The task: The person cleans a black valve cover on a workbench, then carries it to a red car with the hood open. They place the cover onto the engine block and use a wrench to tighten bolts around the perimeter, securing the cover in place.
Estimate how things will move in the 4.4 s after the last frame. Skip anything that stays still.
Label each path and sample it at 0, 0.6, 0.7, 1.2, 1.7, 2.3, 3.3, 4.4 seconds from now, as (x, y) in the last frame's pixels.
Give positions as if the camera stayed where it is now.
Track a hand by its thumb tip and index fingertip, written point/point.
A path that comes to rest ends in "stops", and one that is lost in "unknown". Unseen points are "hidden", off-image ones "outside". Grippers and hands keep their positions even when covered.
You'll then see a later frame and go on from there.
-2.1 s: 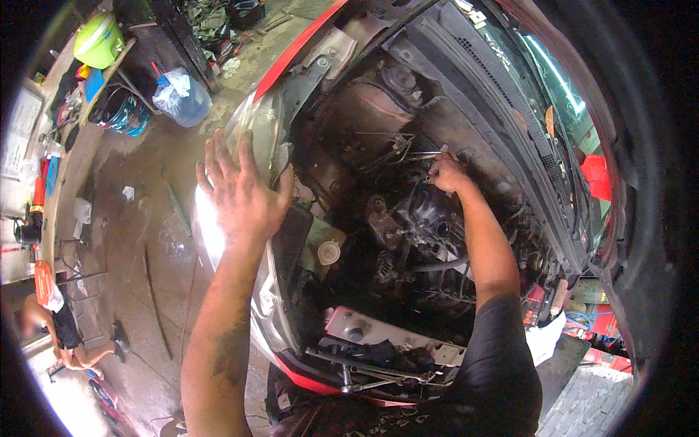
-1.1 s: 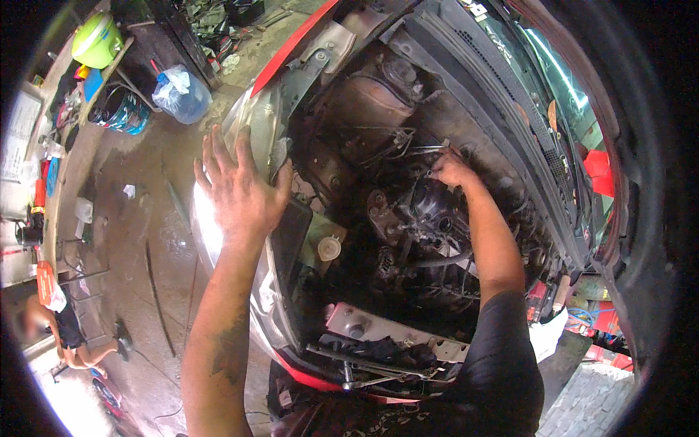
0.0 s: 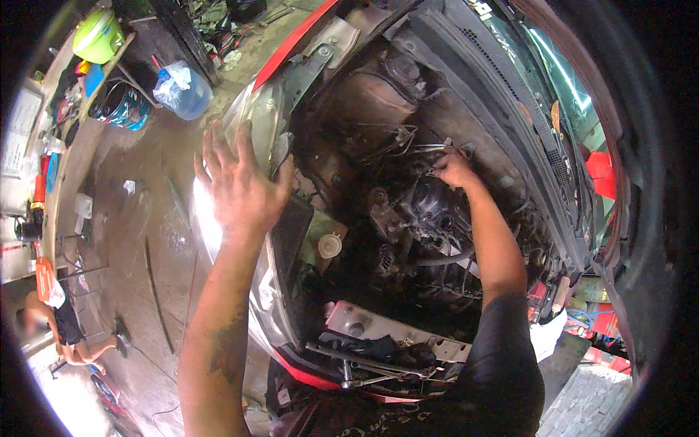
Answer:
small metal bolt: hidden hidden hidden hidden hidden (550, 182) (442, 155) hidden
left hand: (282, 160)/(240, 120) (281, 161)/(240, 121) (282, 161)/(240, 122) (281, 160)/(239, 123) (271, 156)/(236, 119) (266, 159)/(229, 121) (272, 167)/(236, 122) (272, 172)/(238, 126)
right hand: (436, 176)/(435, 170) (437, 174)/(436, 167) (435, 175)/(434, 168) (436, 175)/(435, 167) (437, 166)/(438, 164) (550, 182)/(556, 188) (439, 152)/(440, 153) (434, 154)/(448, 149)

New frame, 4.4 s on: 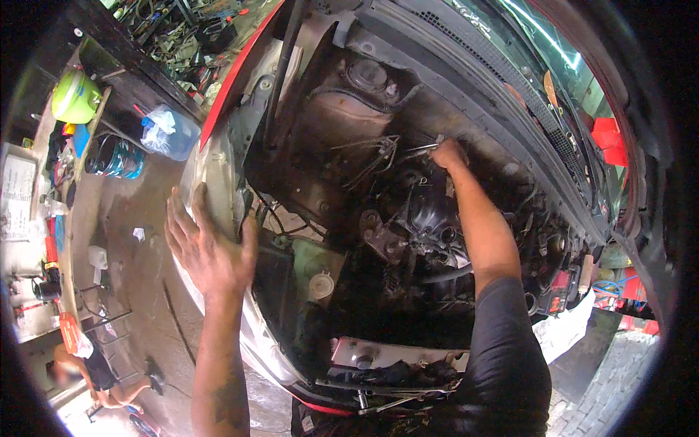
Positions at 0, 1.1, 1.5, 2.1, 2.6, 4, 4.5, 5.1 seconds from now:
left hand: (244, 221)/(197, 184) (376, 201)/(362, 192) (378, 209)/(362, 193) (377, 216)/(354, 204) (373, 219)/(352, 205) (367, 218)/(343, 204) (355, 210)/(335, 208) (356, 219)/(335, 208)
right hand: (428, 152)/(443, 142) (427, 152)/(430, 146) (428, 150)/(431, 143) (424, 152)/(433, 143) (429, 149)/(436, 142) (411, 184)/(412, 178) (411, 180)/(410, 172) (406, 185)/(408, 174)

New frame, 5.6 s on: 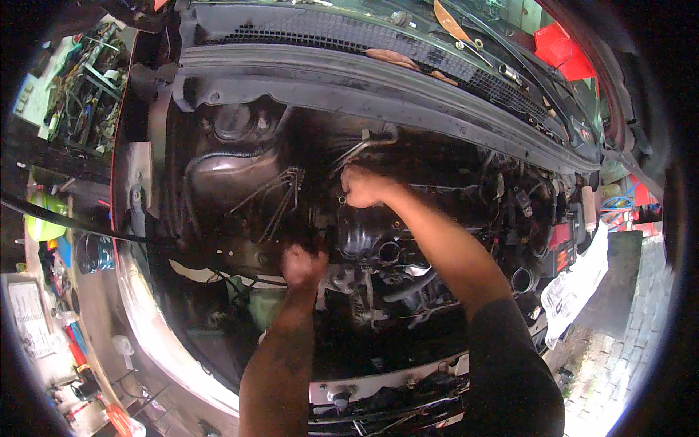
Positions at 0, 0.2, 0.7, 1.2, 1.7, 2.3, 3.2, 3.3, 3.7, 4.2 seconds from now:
small metal bolt: hidden hidden hidden hidden hidden hidden (544, 113) (540, 139) (388, 157) (386, 159)
left hand: (321, 247)/(296, 244) (321, 245)/(297, 247) (317, 247)/(293, 244) (322, 244)/(294, 244) (321, 244)/(296, 244) (311, 251)/(282, 245) (310, 254)/(284, 247) stops
right hand: (348, 202)/(354, 194) (348, 198)/(352, 190) (353, 196)/(353, 191) (353, 195)/(352, 190) (349, 202)/(350, 193) (353, 193)/(355, 183) (544, 118)/(547, 118) (541, 148)/(543, 144) (385, 160)/(384, 158) (384, 159)/(392, 157)

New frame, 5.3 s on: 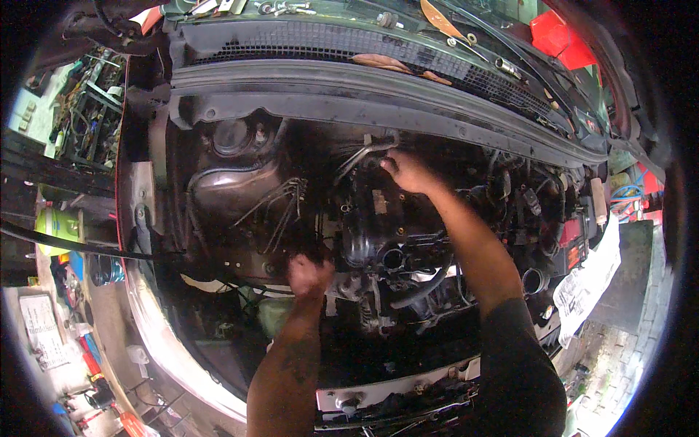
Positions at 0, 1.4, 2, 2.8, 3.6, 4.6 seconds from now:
left hand: (322, 259)/(294, 254) (328, 259)/(303, 257) (345, 253)/(325, 249) stops
right hand: (381, 164)/(386, 159) (393, 172)/(392, 169) (409, 161)/(405, 155) stops

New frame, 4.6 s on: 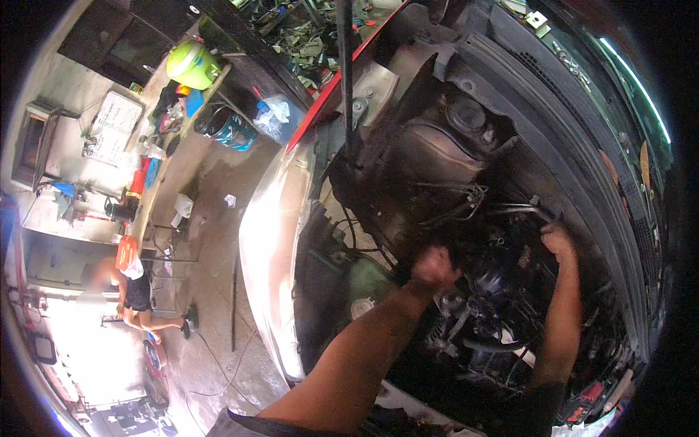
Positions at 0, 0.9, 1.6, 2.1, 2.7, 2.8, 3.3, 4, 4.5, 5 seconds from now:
small metal bolt: hidden hidden hidden (637, 288) (637, 275) (635, 278) (598, 267) (545, 252) hidden hidden
left hand: (455, 271)/(441, 254) (451, 270)/(436, 250) (429, 258)/(420, 243) (425, 257)/(411, 235) (424, 256)/(413, 238) (425, 257)/(412, 239) (427, 263)/(413, 241) (430, 261)/(415, 244) (428, 261)/(416, 241) (436, 262)/(416, 246)
right hand: (542, 240)/(541, 232) (541, 236)/(541, 230) (532, 236)/(530, 233) (528, 233)/(528, 234) (645, 277)/(649, 289) (643, 279)/(651, 288) (630, 314)/(634, 310) (548, 254)/(553, 255) (559, 265)/(564, 266) (559, 272)/(561, 271)

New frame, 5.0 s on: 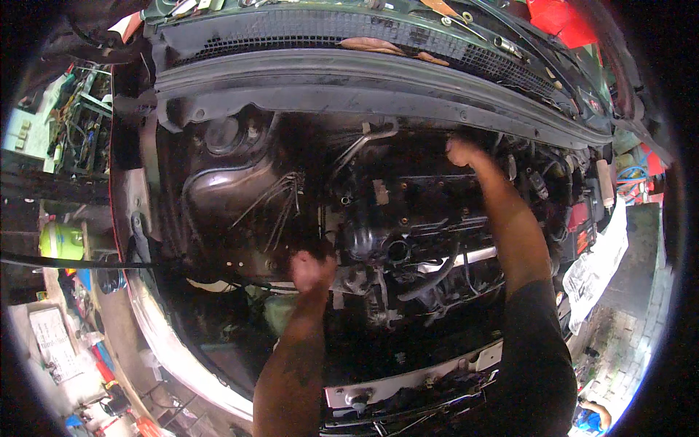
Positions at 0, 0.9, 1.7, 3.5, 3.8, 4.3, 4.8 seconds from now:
left hand: (328, 251)/(303, 253) (326, 254)/(302, 256) (327, 251)/(300, 250) (322, 261)/(293, 256) (319, 254)/(296, 250) (323, 256)/(293, 251) (314, 253)/(290, 253)

